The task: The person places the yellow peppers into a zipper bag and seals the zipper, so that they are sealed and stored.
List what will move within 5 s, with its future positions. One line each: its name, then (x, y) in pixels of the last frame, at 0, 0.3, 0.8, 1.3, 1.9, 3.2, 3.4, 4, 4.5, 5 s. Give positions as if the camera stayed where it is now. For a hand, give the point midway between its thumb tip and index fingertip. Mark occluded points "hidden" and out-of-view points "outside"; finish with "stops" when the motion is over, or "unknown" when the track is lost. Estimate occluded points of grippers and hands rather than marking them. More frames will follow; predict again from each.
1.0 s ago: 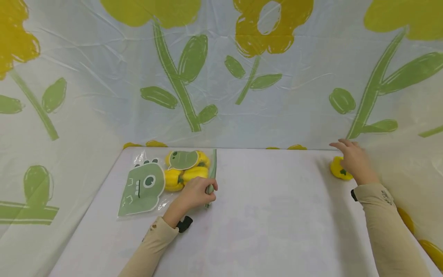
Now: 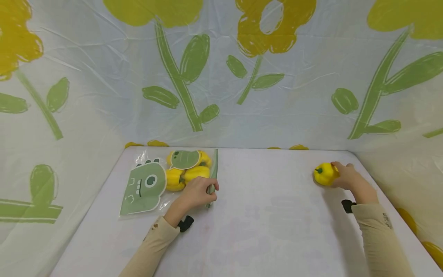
yellow bell pepper: (329, 174) (320, 178) (320, 178) (305, 159) (269, 147) (224, 172) (223, 172) (219, 172) (218, 172) (213, 171)

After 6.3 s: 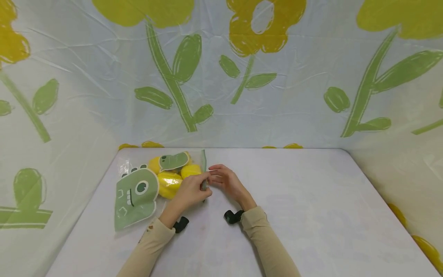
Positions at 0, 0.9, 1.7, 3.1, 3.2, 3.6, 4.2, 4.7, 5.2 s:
yellow bell pepper: (192, 172) (192, 172) (213, 170) (209, 173) stops
clear zipper bag with green dinosaur print: (161, 186) (158, 186) (179, 179) stops
left hand: (209, 188) (209, 189) (226, 190) (220, 200) (222, 198) (225, 194) (221, 199) stops
right hand: (214, 171) (208, 163) (226, 165) (233, 199) (232, 200) (233, 197) (230, 200) (230, 193) (227, 173)

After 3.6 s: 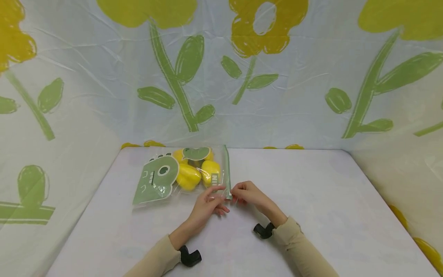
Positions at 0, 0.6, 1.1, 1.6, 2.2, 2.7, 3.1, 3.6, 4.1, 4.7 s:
left hand: (226, 194) (222, 198) (223, 198) (223, 199) (224, 199) (224, 200) (224, 200) (224, 199) (224, 199) (206, 194)
right hand: (234, 197) (231, 200) (231, 193) (228, 173) (228, 167) (228, 158) (226, 150) (226, 157) (228, 172) (228, 172)

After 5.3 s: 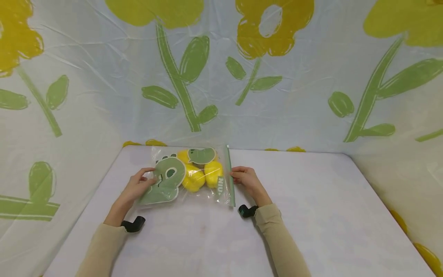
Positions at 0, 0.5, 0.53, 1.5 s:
yellow bell pepper: (214, 173) (233, 175) (236, 175) (245, 176)
clear zipper bag with green dinosaur print: (188, 176) (208, 177) (211, 177) (218, 178)
left hand: (156, 175) (177, 172) (179, 171) (179, 167)
right hand: (232, 173) (252, 175) (254, 175) (262, 176)

